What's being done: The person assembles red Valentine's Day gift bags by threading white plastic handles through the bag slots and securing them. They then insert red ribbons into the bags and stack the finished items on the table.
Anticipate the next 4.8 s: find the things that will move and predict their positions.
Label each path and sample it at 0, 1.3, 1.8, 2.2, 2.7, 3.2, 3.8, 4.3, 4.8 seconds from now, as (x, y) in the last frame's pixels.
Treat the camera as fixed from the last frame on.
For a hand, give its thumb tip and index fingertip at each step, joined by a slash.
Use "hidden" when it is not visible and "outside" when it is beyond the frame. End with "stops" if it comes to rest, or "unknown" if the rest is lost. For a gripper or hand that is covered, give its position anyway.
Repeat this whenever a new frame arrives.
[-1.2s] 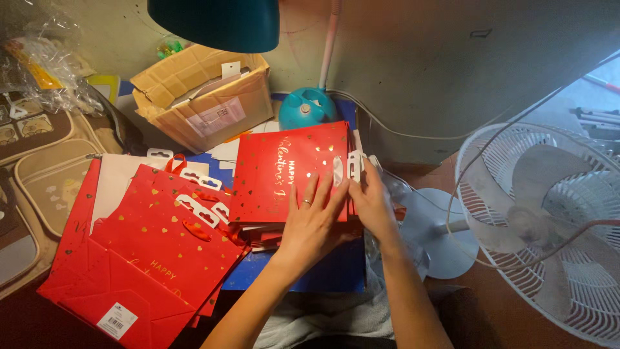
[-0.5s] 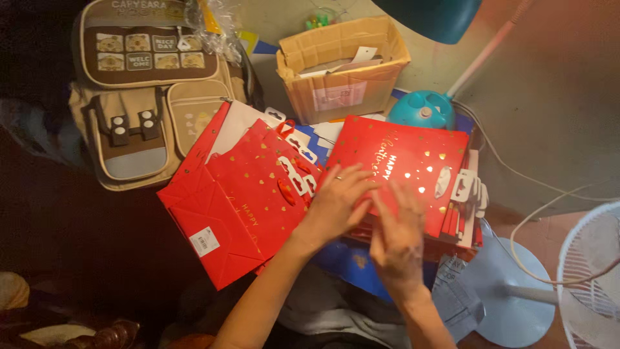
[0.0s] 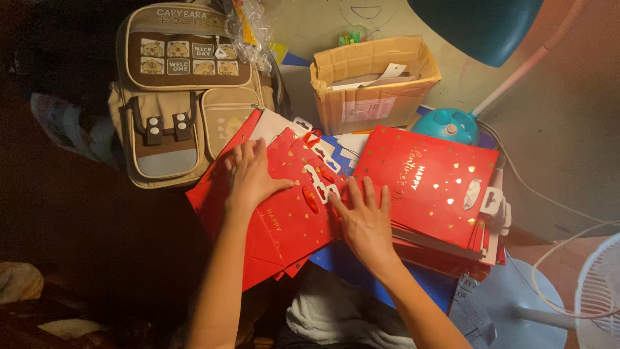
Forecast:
stack of red gift bags: (269, 199) (269, 213) (310, 243) (389, 280) (393, 295) (405, 282) (401, 279) (397, 270) (402, 267)
left hand: (291, 186)/(260, 141) (241, 169)/(223, 169) (245, 256)/(196, 231) (352, 308)/(304, 238) (350, 317)/(343, 260) (382, 255)/(384, 227) (364, 295)/(373, 263) (364, 301)/(365, 284) (341, 321)/(348, 313)
right hand: (342, 217)/(332, 189) (293, 260)/(307, 216) (360, 291)/(384, 231) (400, 325)/(455, 265) (394, 339)/(429, 266) (402, 334)/(421, 278) (395, 324)/(408, 276) (401, 319)/(408, 297) (401, 344)/(415, 307)

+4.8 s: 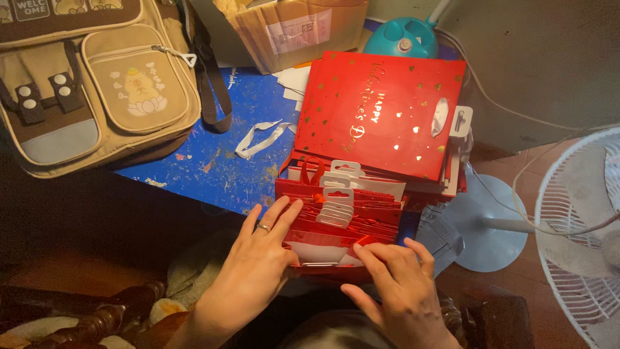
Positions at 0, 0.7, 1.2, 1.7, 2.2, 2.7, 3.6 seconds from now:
red Valentine's gift bag: (325, 254) (322, 275) (336, 282) (342, 291) (333, 276) stops
red Valentine's gift bag: hidden hidden hidden hidden hidden (338, 245) (334, 272)
left hand: (287, 275)/(294, 265) (346, 286)/(350, 258) (335, 288)/(331, 284) (328, 300)/(328, 283) (327, 267)/(323, 260) (323, 244)/(324, 236) (315, 264)/(312, 265)
right hand: (350, 287)/(360, 248) (362, 309)/(355, 302) (397, 324)/(391, 320) (396, 341)/(383, 327) (351, 283)/(344, 266) (356, 280)/(357, 261) (353, 315)/(342, 308)

